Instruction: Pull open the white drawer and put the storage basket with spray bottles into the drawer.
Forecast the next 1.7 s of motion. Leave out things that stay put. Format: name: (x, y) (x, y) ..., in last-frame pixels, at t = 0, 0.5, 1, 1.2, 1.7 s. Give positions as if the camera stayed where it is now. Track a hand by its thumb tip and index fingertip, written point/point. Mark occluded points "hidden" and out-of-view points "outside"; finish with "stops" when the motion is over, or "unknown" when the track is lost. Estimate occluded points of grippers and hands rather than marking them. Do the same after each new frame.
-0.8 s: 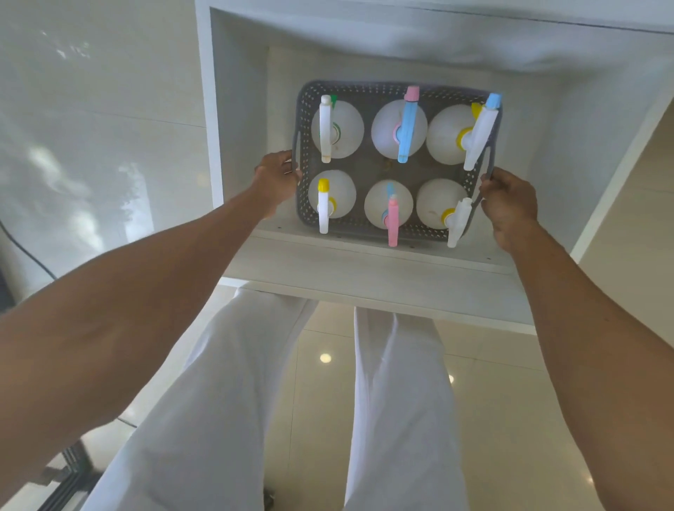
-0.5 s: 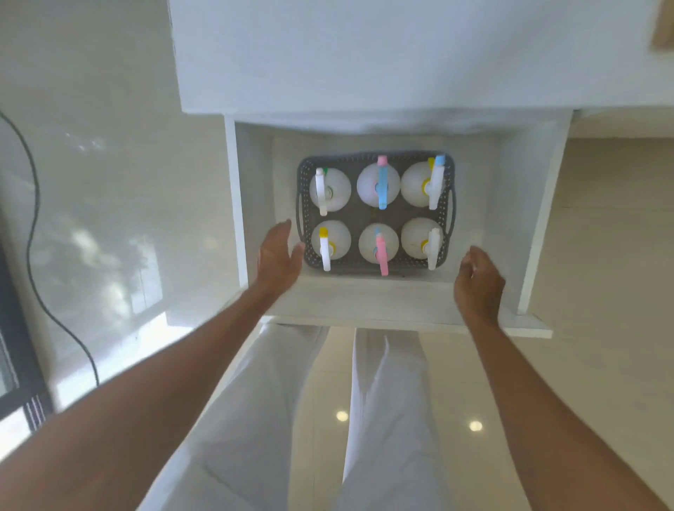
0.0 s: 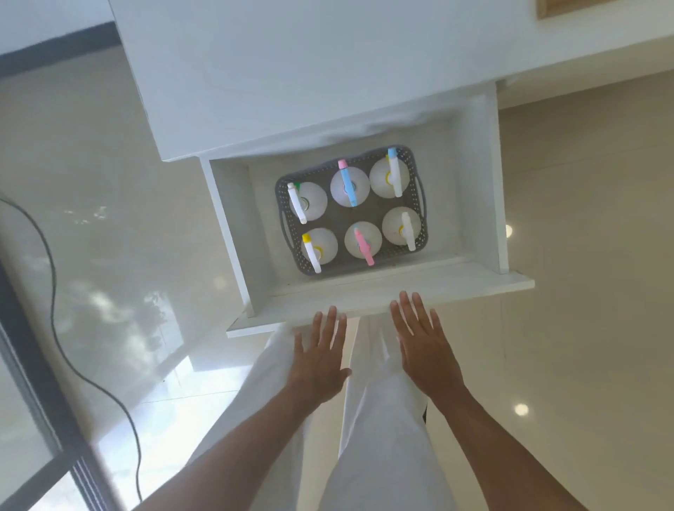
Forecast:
white drawer: (369, 274) (367, 269) (357, 213) (357, 193) (349, 130)
left hand: (352, 367)/(340, 315) (359, 360)/(338, 305) (344, 294)/(323, 242) (333, 272)/(317, 220) (315, 206)/(297, 148)
right hand: (408, 335)/(402, 304) (404, 333)/(398, 294) (403, 272)/(387, 225) (397, 251)/(382, 201) (384, 185)/(372, 125)

